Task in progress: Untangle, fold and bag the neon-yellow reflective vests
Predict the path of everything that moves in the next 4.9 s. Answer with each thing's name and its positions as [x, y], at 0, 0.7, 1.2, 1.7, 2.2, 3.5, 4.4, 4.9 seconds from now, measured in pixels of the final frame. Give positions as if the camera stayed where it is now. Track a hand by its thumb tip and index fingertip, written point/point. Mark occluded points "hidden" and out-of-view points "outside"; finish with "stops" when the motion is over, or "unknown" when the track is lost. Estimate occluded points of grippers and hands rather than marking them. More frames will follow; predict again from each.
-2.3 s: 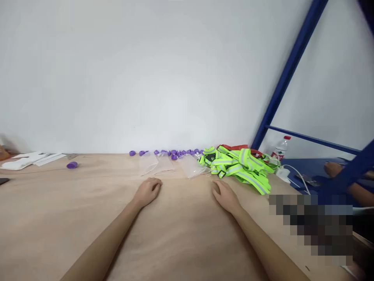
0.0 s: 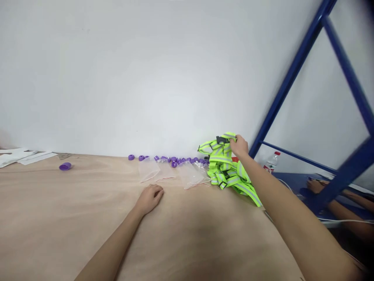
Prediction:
neon-yellow reflective strap vest: [222, 158] [231, 223] [224, 257] [219, 207] [214, 213] [205, 230] [195, 246] [193, 240]
left hand: [164, 190]/[165, 195] [226, 186]/[214, 164] [200, 173]/[196, 180] [184, 166]/[176, 172] [177, 138]/[172, 139] [151, 231]/[134, 240] [182, 215]/[181, 218] [170, 204]/[173, 202]
right hand: [232, 139]/[232, 138] [226, 146]/[233, 160] [239, 195]/[232, 192] [265, 205]/[245, 194] [261, 207]/[244, 197] [261, 220]/[268, 226] [196, 218]/[195, 221] [198, 213]/[202, 219]

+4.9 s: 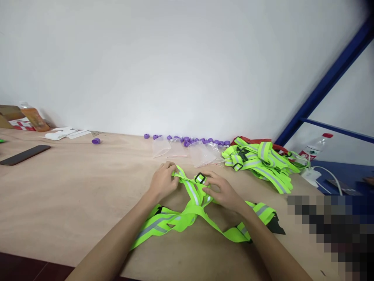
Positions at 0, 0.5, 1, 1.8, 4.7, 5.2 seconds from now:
neon-yellow reflective strap vest: [195, 209] [196, 214] [194, 212] [194, 209] [201, 155] [196, 142]
left hand: [175, 177]/[179, 175] [178, 179]/[179, 168] [179, 176]/[183, 176] [178, 182]/[184, 175] [97, 105]/[95, 106] [63, 82]/[41, 76]
right hand: [202, 187]/[206, 194] [203, 190]/[207, 194] [192, 190]/[199, 193] [197, 191]/[196, 195] outside outside

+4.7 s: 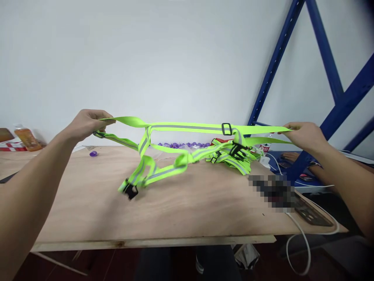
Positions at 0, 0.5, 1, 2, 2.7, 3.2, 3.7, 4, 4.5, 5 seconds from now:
neon-yellow reflective strap vest: [181, 148] [176, 140] [158, 181] [161, 180] [176, 175] [183, 181] [186, 178] [183, 167] [183, 158] [184, 157]
left hand: [114, 123]/[112, 123] [97, 112]/[90, 110] [78, 116]/[86, 119] [158, 77]/[159, 78] [150, 108]/[148, 106] [170, 167]/[172, 169] [182, 162]/[180, 171] [180, 140]/[185, 145] [185, 126]/[190, 131] [186, 129]/[188, 135]
right hand: [282, 130]/[280, 133] [298, 122]/[288, 121] [263, 143]/[260, 145] [201, 164]/[203, 170] [188, 170]/[193, 172] [190, 166]/[194, 168] [178, 167]/[175, 159] [177, 150]/[183, 144] [185, 133]/[180, 137] [182, 139]/[180, 139]

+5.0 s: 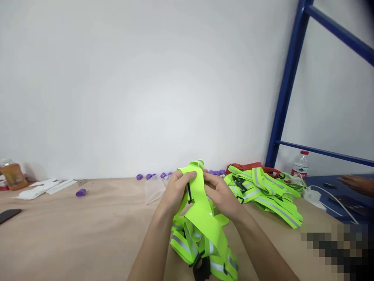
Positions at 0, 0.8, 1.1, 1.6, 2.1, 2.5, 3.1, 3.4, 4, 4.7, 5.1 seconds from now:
neon-yellow reflective strap vest: [202, 225] [201, 211] [196, 211] [201, 204] [206, 200] [183, 206] [187, 204] [178, 204] [185, 206] [203, 193] [206, 193]
left hand: [200, 170]/[203, 178] [190, 180]/[183, 181] [154, 173]/[157, 161] [150, 185]/[156, 157] [160, 171]/[155, 185] [134, 168]/[139, 151] [172, 168]/[156, 146] [176, 167]/[156, 145] [179, 168]/[175, 157] [174, 178]/[177, 171] [169, 172]/[170, 170]
right hand: [194, 186]/[190, 184] [225, 164]/[225, 172] [258, 156]/[264, 163] [284, 157]/[278, 149] [289, 160]/[284, 153] [255, 164]/[249, 163] [221, 184]/[225, 178] [197, 208]/[196, 196] [202, 183]/[201, 192] [255, 162]/[255, 151] [264, 163]/[268, 151]

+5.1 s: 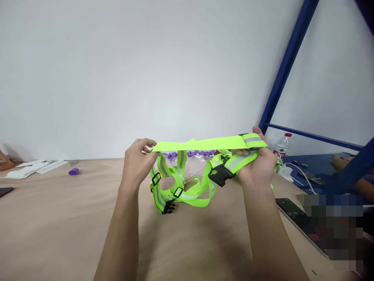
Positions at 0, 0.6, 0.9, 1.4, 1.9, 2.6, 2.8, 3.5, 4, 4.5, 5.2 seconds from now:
neon-yellow reflective strap vest: [193, 168] [177, 185] [183, 187] [167, 193] [177, 204] [184, 187] [186, 181] [192, 188] [194, 189] [188, 187] [184, 188]
left hand: [158, 150]/[160, 148] [133, 138]/[148, 160] [145, 146]/[149, 143] [137, 142]/[139, 141] [174, 145]/[167, 135] [149, 142]/[140, 127] [143, 145]/[135, 130] [171, 156]/[170, 157] [192, 156]/[184, 170] [157, 137]/[157, 146] [157, 134]/[152, 142]
right hand: [249, 140]/[254, 128] [208, 158]/[213, 167] [218, 158]/[218, 160] [224, 153]/[215, 150] [175, 191]/[172, 171] [196, 169]/[192, 173] [199, 169]/[201, 176] [198, 157]/[203, 162] [191, 160]/[197, 164] [211, 149]/[208, 148] [199, 179]/[200, 174]

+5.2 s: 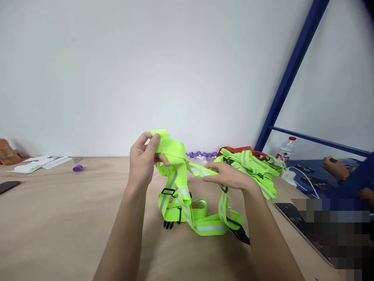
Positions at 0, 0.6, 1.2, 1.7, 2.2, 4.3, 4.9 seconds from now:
neon-yellow reflective strap vest: [187, 187] [196, 197] [206, 195] [211, 194] [202, 185] [202, 180] [207, 182]
left hand: [163, 134]/[158, 142] [176, 158]/[167, 174] [207, 192]/[186, 196] [183, 168]/[184, 178] [161, 141]/[164, 151] unknown
right hand: [202, 179]/[202, 174] [224, 149]/[228, 155] [239, 143]/[239, 146] [268, 136]/[264, 134] [272, 138]/[273, 138] [262, 142]/[267, 146] [266, 142]/[269, 142]

